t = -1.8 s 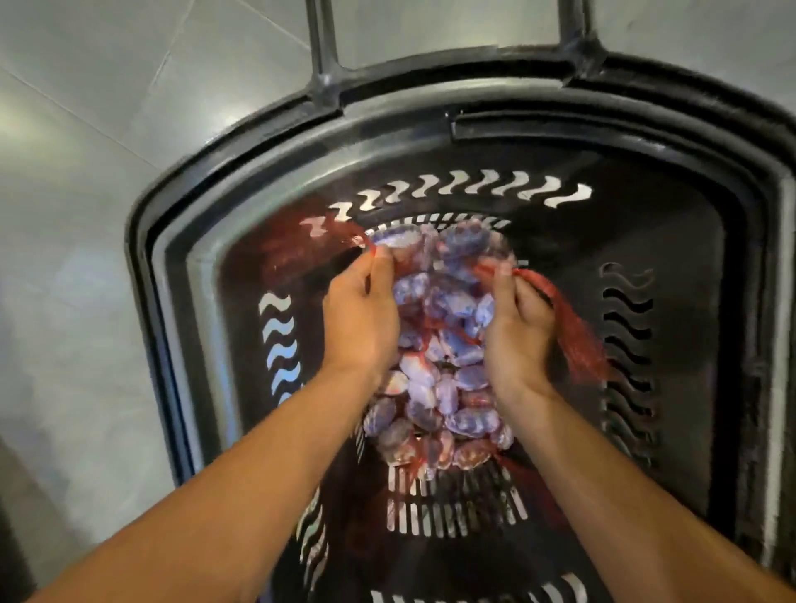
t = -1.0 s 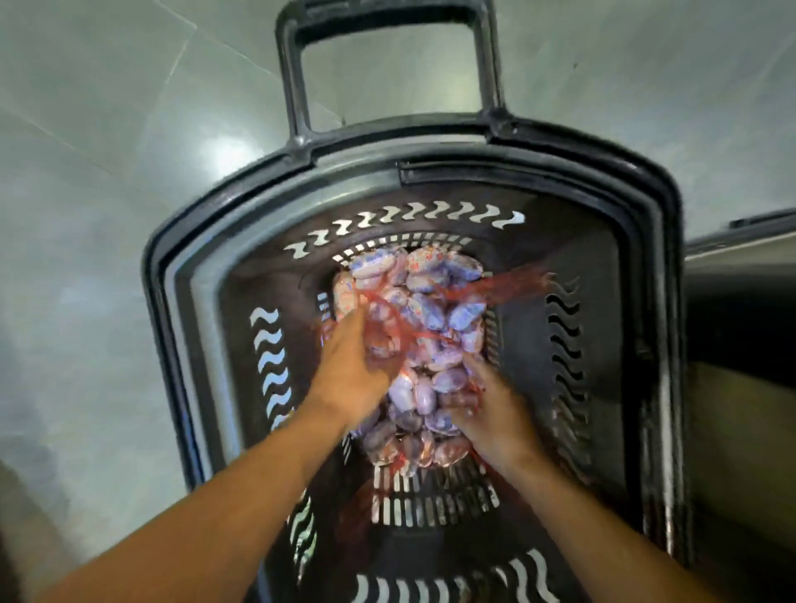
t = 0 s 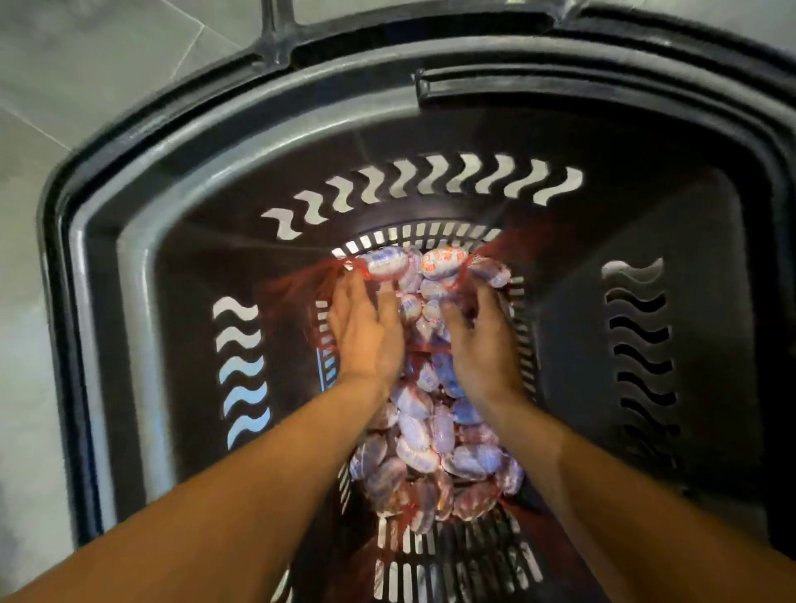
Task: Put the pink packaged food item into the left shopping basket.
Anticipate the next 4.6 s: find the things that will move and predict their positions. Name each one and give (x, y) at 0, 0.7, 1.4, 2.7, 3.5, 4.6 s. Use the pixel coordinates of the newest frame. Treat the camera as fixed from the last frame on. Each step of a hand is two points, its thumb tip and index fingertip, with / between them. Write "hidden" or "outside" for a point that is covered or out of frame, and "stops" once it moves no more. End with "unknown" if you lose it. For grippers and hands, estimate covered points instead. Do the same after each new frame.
red mesh bag of pink mini sausages: (392, 283) (399, 299) hidden hidden hidden hidden
red mesh bag of pink mini sausages: (453, 281) (469, 328) hidden hidden hidden hidden
left hand: (384, 282)/(356, 263) (354, 278)/(375, 298) unknown
right hand: (445, 302)/(468, 274) (505, 340)/(471, 368) unknown

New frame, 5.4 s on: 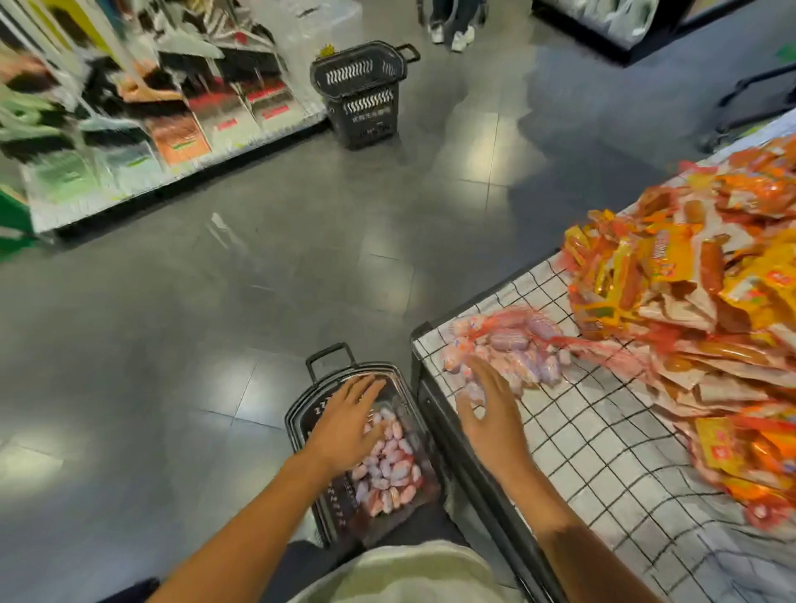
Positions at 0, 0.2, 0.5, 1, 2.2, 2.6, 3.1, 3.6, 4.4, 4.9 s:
red mesh bag of pink mini sausages: hidden hidden (381, 426) (381, 426) (381, 426) (381, 426) (381, 426) (381, 426) (381, 424) (360, 442)
red mesh bag of pink mini sausages: hidden hidden hidden (348, 452) (391, 472) (388, 461) (392, 462) (393, 466) (395, 469) (382, 455)
left hand: (385, 419)/(380, 376) (320, 442)/(311, 402) (234, 510)/(230, 470) (295, 507)/(292, 479) (370, 477)/(367, 468) (364, 464)/(360, 447) (382, 434)/(384, 426) (375, 445)/(373, 420) (380, 425)/(383, 419) (353, 442)/(363, 444)
right hand: (459, 396)/(463, 360) (373, 422)/(375, 380) (314, 486)/(320, 451) (377, 491)/(376, 472) (408, 478)/(406, 476) (410, 456)/(402, 462) (414, 459)/(408, 463) (417, 464)/(413, 472) (417, 463)/(413, 469) (413, 451)/(404, 460)

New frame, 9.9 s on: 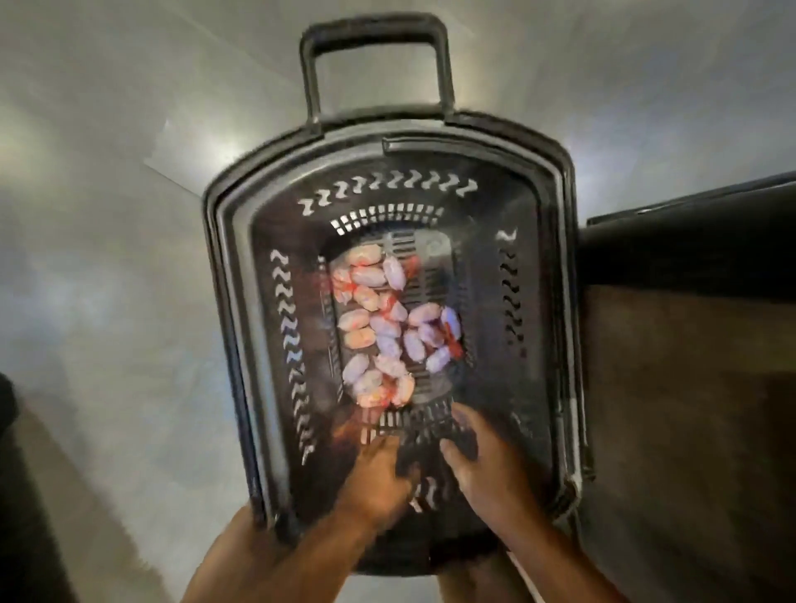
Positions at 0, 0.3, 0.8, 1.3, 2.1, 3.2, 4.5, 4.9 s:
red mesh bag of pink mini sausages: (378, 380) (378, 380) (378, 365) (378, 368) (364, 363) hidden hidden hidden
red mesh bag of purple-pink mini sausages: (433, 336) (433, 336) (433, 336) (430, 334) (438, 375) hidden hidden hidden
left hand: (413, 469)/(405, 434) (413, 409)/(389, 393) (388, 355)/(381, 358) (365, 344)/(376, 349) (350, 356)/(367, 366) unknown
right hand: (443, 446)/(447, 408) (431, 414)/(436, 388) (428, 394)/(435, 378) (431, 341)/(444, 336) (482, 395)/(471, 403) unknown

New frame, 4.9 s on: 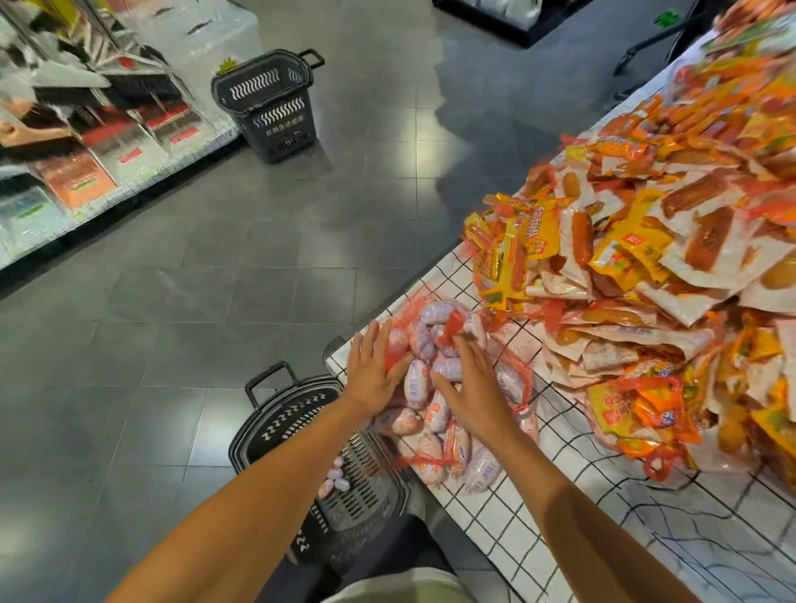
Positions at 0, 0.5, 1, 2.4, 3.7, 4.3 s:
red mesh bag of pink mini sausages: (402, 367) (392, 385) (383, 395) (392, 375) hidden hidden
left hand: (411, 352)/(387, 321) (397, 396)/(368, 343) (381, 433)/(354, 412) (407, 419)/(351, 356) (296, 530)/(291, 512) (323, 491)/(319, 479)
right hand: (434, 372)/(455, 332) (436, 377)/(455, 336) (435, 376)/(456, 334) (445, 376)/(456, 336) (335, 506)/(333, 494) (329, 477)/(333, 469)

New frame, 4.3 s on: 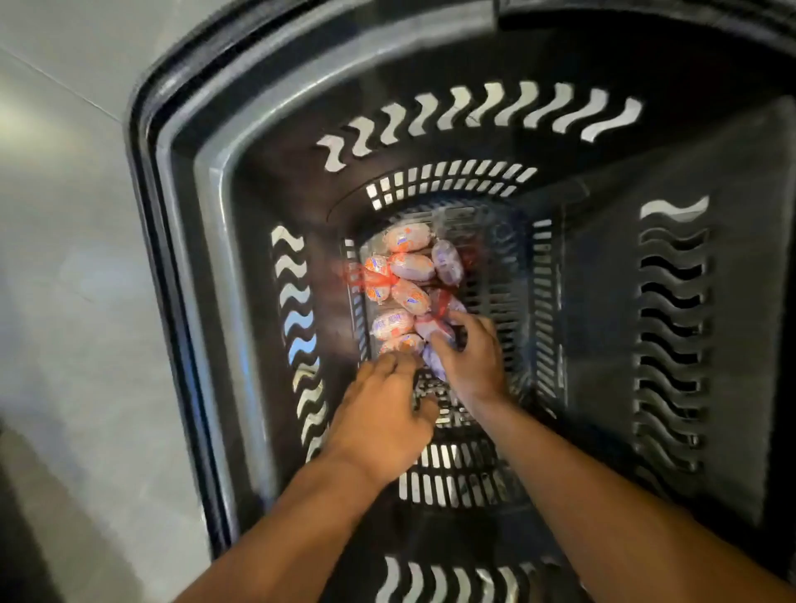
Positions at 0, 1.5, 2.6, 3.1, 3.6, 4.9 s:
red mesh bag of pink mini sausages: (420, 332) (505, 337) hidden hidden hidden hidden
left hand: (430, 393)/(421, 347) (371, 282)/(363, 273) unknown
right hand: (435, 340)/(445, 324) (531, 347)/(529, 353) unknown

